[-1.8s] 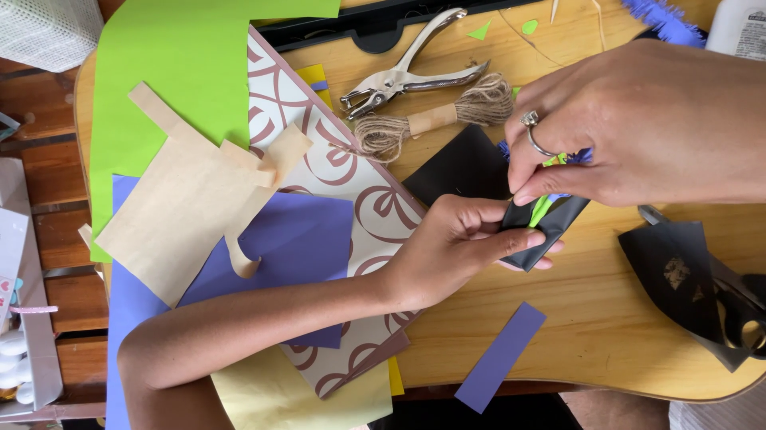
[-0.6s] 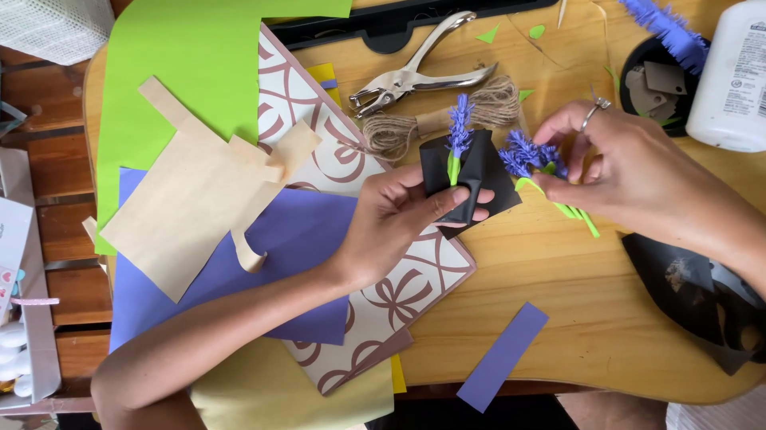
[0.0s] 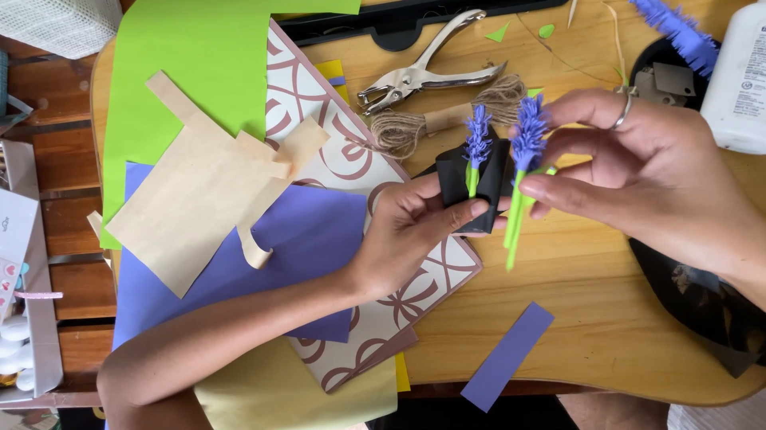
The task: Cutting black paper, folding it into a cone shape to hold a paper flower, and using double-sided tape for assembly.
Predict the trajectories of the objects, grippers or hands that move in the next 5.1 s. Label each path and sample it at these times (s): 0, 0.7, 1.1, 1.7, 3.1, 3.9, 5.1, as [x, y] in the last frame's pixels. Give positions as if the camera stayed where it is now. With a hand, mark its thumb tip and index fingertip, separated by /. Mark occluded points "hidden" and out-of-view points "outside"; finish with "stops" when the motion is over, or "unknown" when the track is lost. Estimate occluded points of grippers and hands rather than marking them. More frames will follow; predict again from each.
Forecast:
folded black paper cone: [472, 186] [484, 208] [487, 212] [502, 221] [451, 231] stops
single purple paper flower: [476, 146] [494, 167] [525, 168] [550, 206] [526, 266] stops
bunch of purple paper flowers: [524, 165] [545, 219] stops
green paper sheet: [197, 66] [197, 66] [197, 66] [197, 66] [109, 83] [178, 140] [141, 124]
cut tan paper: [197, 193] [197, 193] [197, 193] [197, 193] [137, 167] [86, 151] [170, 254]
large purple paper sheet: [287, 245] [287, 245] [287, 245] [287, 245] [235, 296] [260, 269] [302, 240]
white and mauve patterned paper: [347, 167] [347, 167] [347, 167] [347, 167] [338, 214] [282, 117] [300, 339]
left hand: [480, 210]/[496, 188] [488, 230]/[506, 203] [475, 215]/[502, 205] [498, 270]/[516, 220] [148, 193]/[109, 139] [9, 144]/[11, 139] [119, 323]/[128, 299]
right hand: [536, 195]/[527, 136] [553, 177]/[531, 113] [556, 167]/[552, 128] [567, 183]/[536, 157] [230, 87]/[191, 82] [330, 127]/[313, 104] [329, 172]/[312, 155]

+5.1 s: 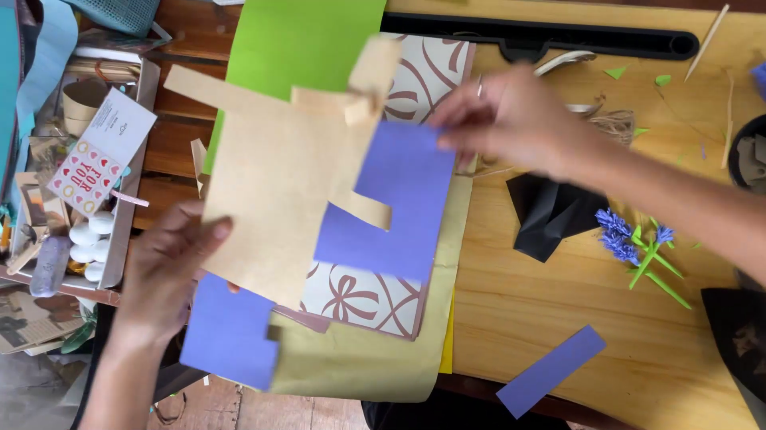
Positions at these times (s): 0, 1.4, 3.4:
cut tan paper: [281, 185] [295, 174] [320, 264]
large purple paper sheet: [383, 209] [337, 380] [342, 184]
left hand: [219, 233]/[228, 216] [236, 196]/[226, 198] [44, 219]/[19, 215]
right hand: [440, 150]/[429, 131] [465, 318]/[425, 327] [674, 173]/[635, 162]

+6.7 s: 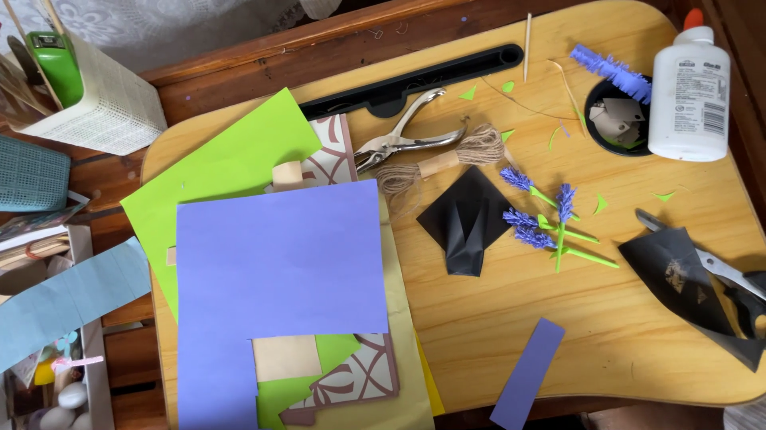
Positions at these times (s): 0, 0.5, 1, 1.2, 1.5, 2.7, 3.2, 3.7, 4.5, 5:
double-sided tape roll: hidden hidden [217, 314] [398, 357] [467, 325] [477, 335] [467, 310] [470, 292] [512, 336] [510, 333]

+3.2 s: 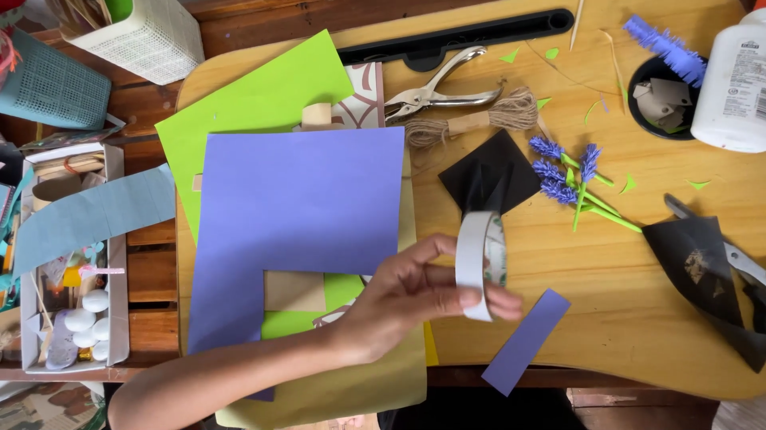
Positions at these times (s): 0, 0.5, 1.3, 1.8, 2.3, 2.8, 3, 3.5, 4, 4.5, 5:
double-sided tape roll: [481, 265] [486, 249] [521, 297] [520, 293] [523, 288] [535, 319] [528, 299] [508, 284] [504, 282] [498, 278] [490, 243]
left hand: [474, 297]/[485, 275] [430, 263]/[439, 267] [491, 333]/[507, 289] [495, 328]/[510, 314] [490, 334]/[486, 338] [476, 354]/[486, 348] [453, 328]/[488, 308] [511, 334]/[509, 317] [509, 330]/[510, 314] [499, 322]/[500, 305] [506, 309]/[496, 297]

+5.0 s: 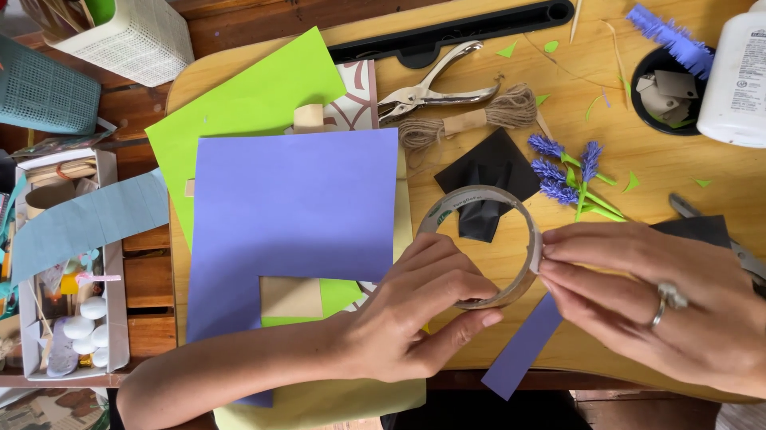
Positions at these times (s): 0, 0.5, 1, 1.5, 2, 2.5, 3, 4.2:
double-sided tape roll: [480, 247] [481, 250] [475, 246] [482, 248] [458, 253] [464, 256] [467, 265] [466, 312]
left hand: [497, 315]/[486, 303] [494, 316]/[484, 306] [490, 310]/[479, 303] [484, 309]/[477, 304] [462, 309]/[477, 310] [486, 309]/[482, 310] [472, 329]/[465, 323] [406, 287]/[497, 261]
right hand: [552, 295]/[540, 258] [551, 274]/[544, 260] [552, 259]/[535, 251] [562, 253]/[553, 250] [554, 285]/[531, 260] [547, 291]/[534, 273] [547, 278]/[541, 274] [532, 323]/[532, 334]

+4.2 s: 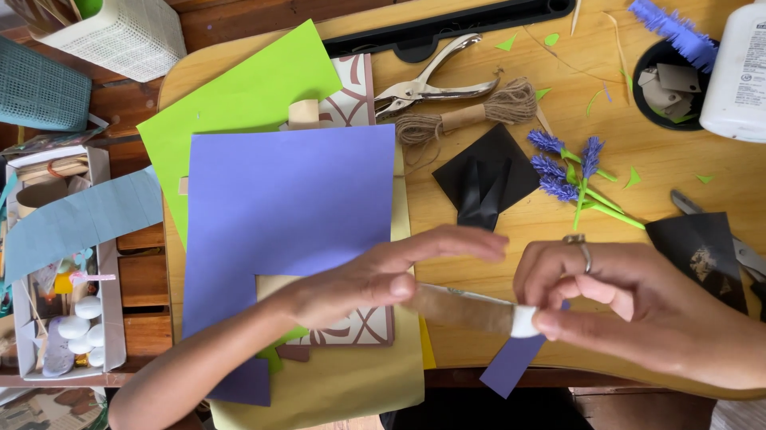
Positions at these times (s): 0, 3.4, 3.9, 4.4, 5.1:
double-sided tape roll: [467, 311] [453, 284] [453, 295] stops
black-handled scissors: [746, 254] hidden [579, 306] [558, 297] [563, 295]
left hand: [406, 286]/[498, 258] [440, 237]/[496, 201] [465, 271]/[490, 204] [468, 286]/[491, 207] [472, 288]/[496, 212]

